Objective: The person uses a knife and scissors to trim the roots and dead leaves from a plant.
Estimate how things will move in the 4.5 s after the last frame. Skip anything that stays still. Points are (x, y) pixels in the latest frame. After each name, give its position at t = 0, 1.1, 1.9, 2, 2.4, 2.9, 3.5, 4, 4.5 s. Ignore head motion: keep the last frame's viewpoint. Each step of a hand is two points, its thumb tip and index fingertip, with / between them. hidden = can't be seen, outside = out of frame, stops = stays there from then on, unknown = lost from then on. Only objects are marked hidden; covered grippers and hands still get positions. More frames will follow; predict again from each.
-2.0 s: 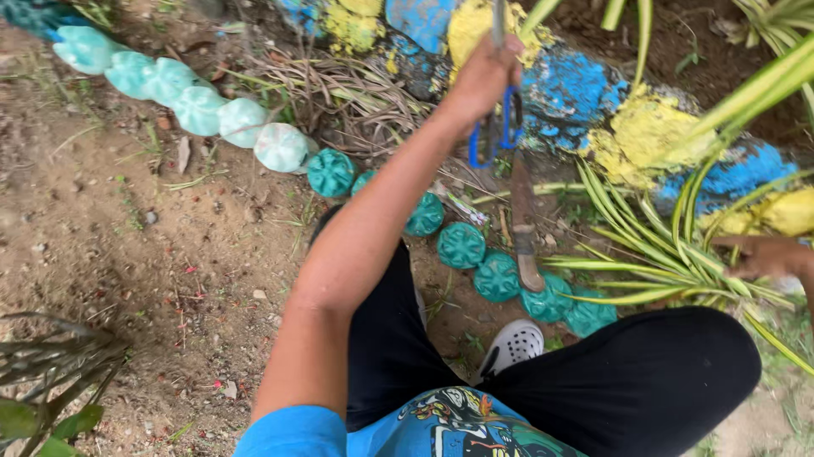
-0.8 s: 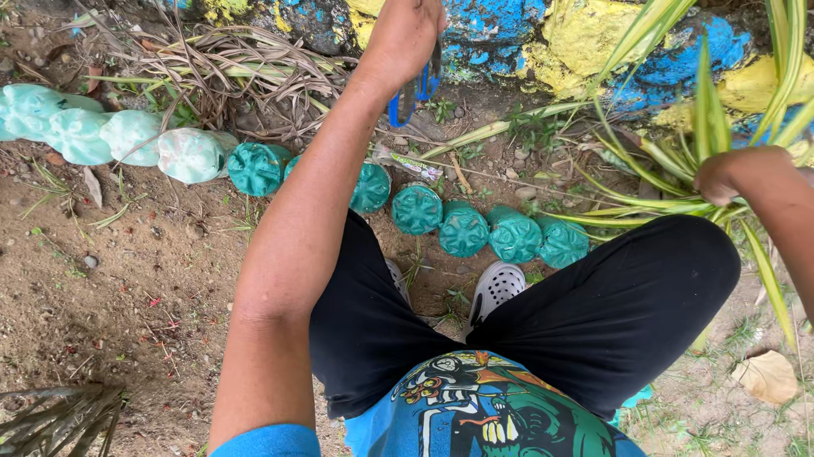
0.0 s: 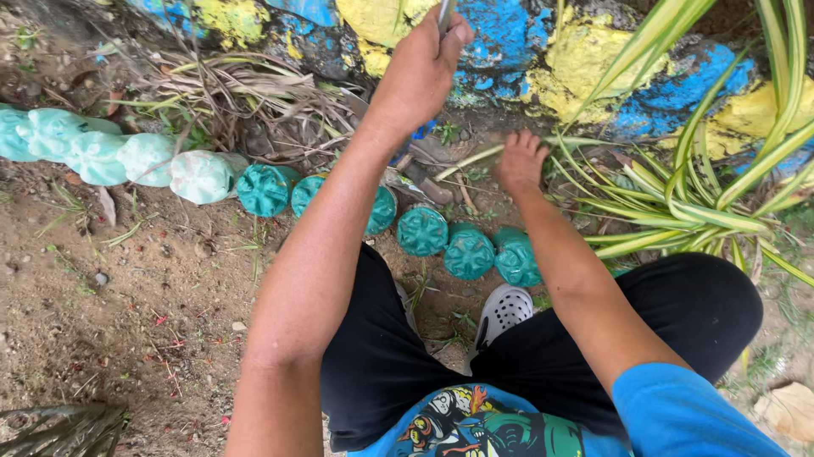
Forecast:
blue-handled scissors: (434, 70) (424, 21) (444, 22) (438, 22) (451, 8) outside (366, 76) (344, 80) (472, 107)
rusty knife: (420, 175) (420, 175) (420, 175) (420, 175) (420, 175) (420, 175) (402, 153) (470, 158) (468, 31)
left hand: (463, 28)/(461, 26) (435, 29)/(431, 24) (444, 41)/(440, 32) (441, 42)/(439, 36) (453, 30)/(449, 30) (454, 14)/(448, 23) (374, 14)/(368, 17) (345, 12)/(350, 17) (488, 46)/(480, 54)
right hand: (508, 159)/(518, 141) (448, 136)/(445, 121) (444, 129)/(447, 127) (447, 128)/(450, 130) (543, 156)/(535, 158) (451, 171)/(438, 161) (430, 190)/(439, 165) (489, 173)/(491, 165) (482, 134)/(496, 99)

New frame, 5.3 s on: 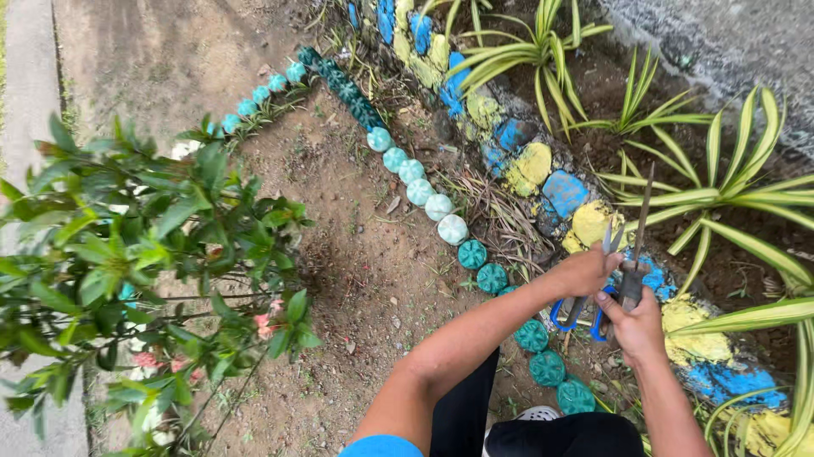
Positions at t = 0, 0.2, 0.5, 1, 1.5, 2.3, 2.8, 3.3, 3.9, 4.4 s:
blue-handled scissors: (589, 294) (599, 310) (598, 341) (454, 199) (711, 380) outside (651, 401) (607, 352) (644, 403) (644, 403)
rusty knife: (637, 248) (681, 252) (709, 262) (473, 71) outside outside (703, 436) (660, 408) (679, 435) outside
large striped spider plant with roots: (738, 432) (738, 432) (738, 432) (738, 432) (738, 432) (738, 432) (738, 432) outside outside outside
left hand: (621, 260)/(606, 259) (624, 276)/(603, 286) (617, 304)/(602, 324) (500, 205)/(503, 207) (665, 340)/(684, 345) outside (620, 394)/(639, 382) (601, 370)/(623, 361) outside outside
right hand: (599, 294)/(616, 287) (606, 311)/(627, 298) (605, 324)/(629, 299) (494, 219)/(519, 192) (613, 359)/(689, 363) outside outside outside outside outside

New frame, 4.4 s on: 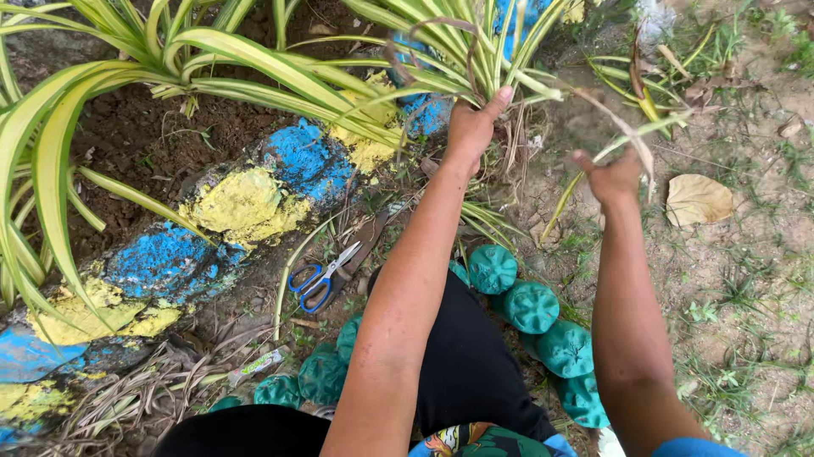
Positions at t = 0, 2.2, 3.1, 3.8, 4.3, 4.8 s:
blue-handled scissors: (322, 277) (379, 254) (530, 212) (563, 189) (571, 162) (579, 175)
large striped spider plant with roots: (481, 63) (438, 110) (446, 126) (459, 85) (487, 85) (498, 86)
left hand: (507, 92)/(491, 89) (427, 80)/(428, 89) (502, 104)/(508, 101) (494, 92)/(491, 90) (516, 100)/(513, 99) (514, 100)/(514, 97)
right hand: (575, 148)/(612, 131) (392, 248)/(377, 233) (519, 243)/(538, 229) (540, 237)/(545, 210) (550, 182)/(557, 185) (574, 206)/(541, 206)

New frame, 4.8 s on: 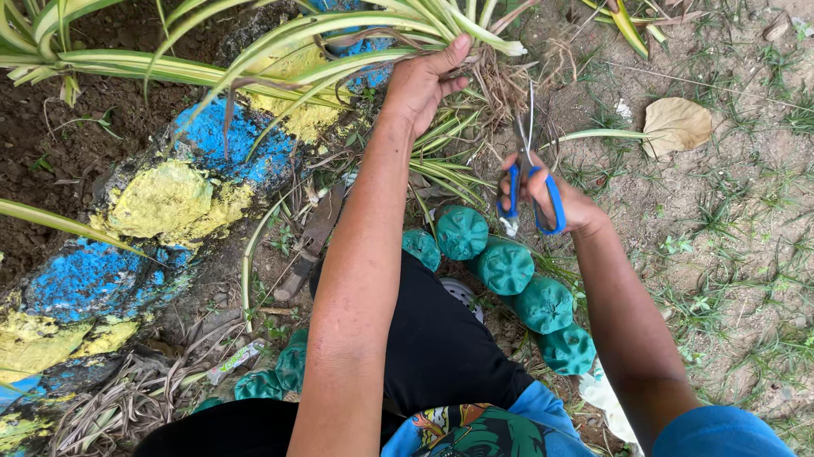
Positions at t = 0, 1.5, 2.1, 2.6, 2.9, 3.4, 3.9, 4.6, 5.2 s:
blue-handled scissors: (529, 168) (522, 241) (517, 237) (529, 241) stops
large striped spider plant with roots: (439, 28) (476, 38) (466, 37) (484, 22) (547, 22) (568, 13) outside (569, 14) (613, 14)
left hand: (461, 43)/(462, 38) (517, 46)/(503, 33) (507, 42)/(494, 37) (513, 45)/(475, 32) (538, 73)/(516, 58) (504, 38)/(516, 53) (508, 73)/(512, 87) (508, 56)/(514, 56) (505, 95)/(481, 70)
right hand: (539, 169)/(504, 167) (527, 207)/(527, 186) (516, 218)/(547, 179) (556, 174)/(575, 138) (546, 38)/(524, 44) (562, 28)/(540, 33) (623, 11)/(604, 7) (573, 17)/(549, 20) outside

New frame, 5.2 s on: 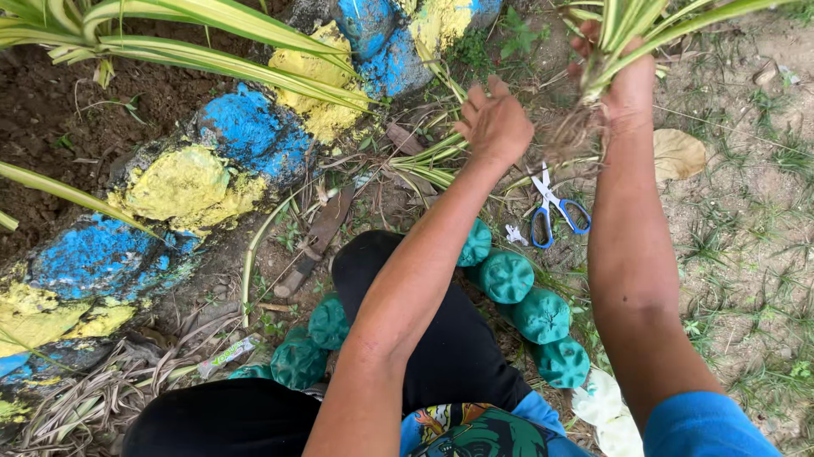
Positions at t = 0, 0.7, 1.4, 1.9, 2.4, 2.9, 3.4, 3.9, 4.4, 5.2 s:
large striped spider plant with roots: (617, 44) (485, 35) (512, 22) (514, 14) (499, 23) (489, 26) (487, 8) (577, 23) (594, 41) (622, 40)
left hand: (514, 111)/(493, 86) (492, 57)/(494, 57) (496, 56)/(507, 49) (495, 55)/(483, 28) (499, 55)/(480, 28) (495, 49)/(480, 31) (478, 35)/(480, 22) (528, 79)/(495, 30) (510, 44)/(519, 54) (577, 108)/(532, 66)
right hand: (626, 25)/(594, 28) (529, 142)/(527, 145) (518, 135)/(513, 136) (576, 58)/(571, 71) (576, 85)/(574, 75) (547, 76)/(524, 88) (521, 147)/(513, 158) (558, 39)/(545, 35) (576, 70)/(566, 58) (600, 59)/(598, 47)

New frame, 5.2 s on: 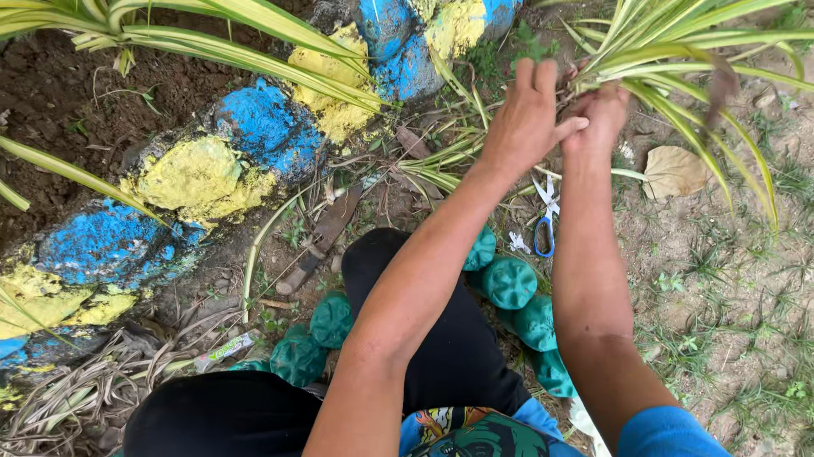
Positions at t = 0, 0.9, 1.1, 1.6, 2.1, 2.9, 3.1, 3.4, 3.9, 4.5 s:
large striped spider plant with roots: (630, 57) (687, 64) (683, 63) (728, 71) (625, 81) (472, 84) (433, 85) (433, 84) (484, 68) (506, 53)
small bunch of striped leaves: (439, 163) (439, 163) (439, 163) (439, 163) (439, 163) (439, 163) (441, 171) (522, 132) (574, 83) (574, 83)
left hand: (587, 119)/(544, 76) (493, 97)/(488, 86) (551, 105)/(530, 83) (607, 146)/(598, 156) (585, 131)/(542, 72) unknown
right hand: (608, 74)/(606, 63) (655, 84)/(655, 73) (660, 77)/(656, 62) (712, 73)/(703, 62) (612, 92)/(604, 87) (480, 160)/(484, 146) (424, 195)/(438, 165) (544, 139)/(548, 141) (660, 65)/(625, 66) (551, 91)/(568, 83)

